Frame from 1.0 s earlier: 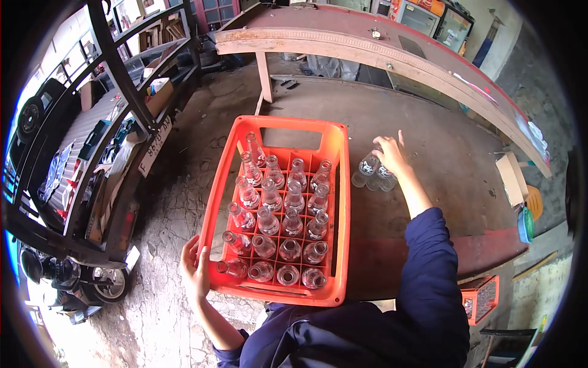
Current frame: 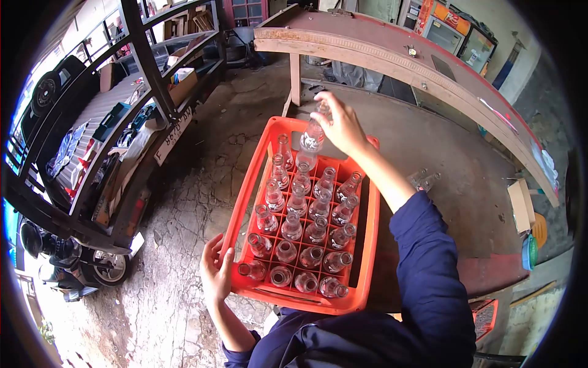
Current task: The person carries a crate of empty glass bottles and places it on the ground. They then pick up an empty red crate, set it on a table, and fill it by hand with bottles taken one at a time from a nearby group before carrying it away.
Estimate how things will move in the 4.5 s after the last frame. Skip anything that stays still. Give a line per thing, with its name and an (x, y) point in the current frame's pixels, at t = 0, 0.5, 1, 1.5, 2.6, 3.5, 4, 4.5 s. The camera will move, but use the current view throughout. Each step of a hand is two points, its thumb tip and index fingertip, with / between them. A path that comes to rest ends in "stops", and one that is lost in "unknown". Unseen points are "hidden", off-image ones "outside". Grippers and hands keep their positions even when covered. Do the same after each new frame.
empty clear glass bottle: (312, 138) (307, 159) stops
empty clear glass bottle: (415, 179) (415, 179) (415, 179) (415, 185) (333, 156) (332, 162) stops
empty clear glass bottle: (426, 184) (426, 184) (426, 184) (426, 184) (426, 184) (422, 190) (430, 157) (371, 143)
right hand: (314, 114)/(318, 100) (304, 146)/(307, 132) (409, 144)/(416, 135) (419, 170)/(423, 162) (332, 142)/(333, 130) (430, 177)/(440, 171) (454, 140)/(461, 137) (377, 115)/(387, 105)

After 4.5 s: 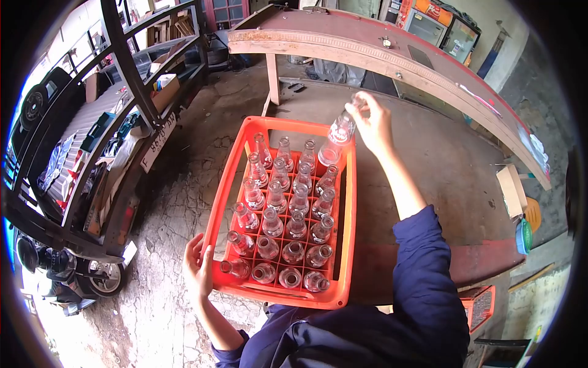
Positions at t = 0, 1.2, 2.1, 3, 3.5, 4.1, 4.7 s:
red plastic bottle crate: (285, 213) (284, 218) (288, 206) (337, 230) (440, 349) (448, 367) (459, 330)
empty clear glass bottle: (339, 133) (330, 167) (328, 155) hidden hidden hidden hidden
left hand: (210, 246)/(200, 234) (209, 246)/(201, 235) (221, 184)/(234, 195) (238, 163)/(251, 185) (452, 264)/(430, 285) (469, 326)/(453, 342) (469, 303)/(461, 311)
right hand: (346, 107)/(356, 96) (371, 153)/(383, 138) (349, 197)/(341, 211) (386, 226)/(383, 242) outside/(452, 364) outside (453, 350)/(448, 354)

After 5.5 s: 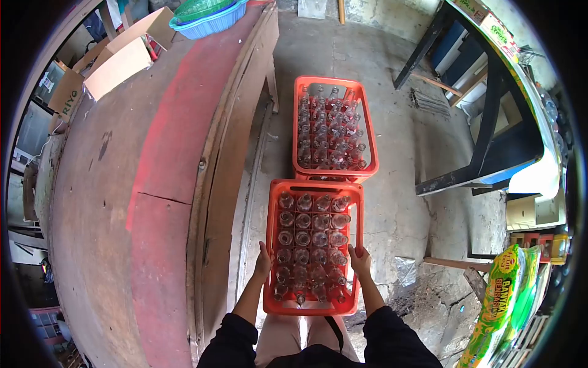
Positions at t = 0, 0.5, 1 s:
left hand: (259, 241)/(273, 254) (270, 239)/(277, 250) (273, 243)/(276, 250)
right hand: (349, 245)/(353, 254) (363, 239)/(354, 247) (364, 241)/(357, 245)

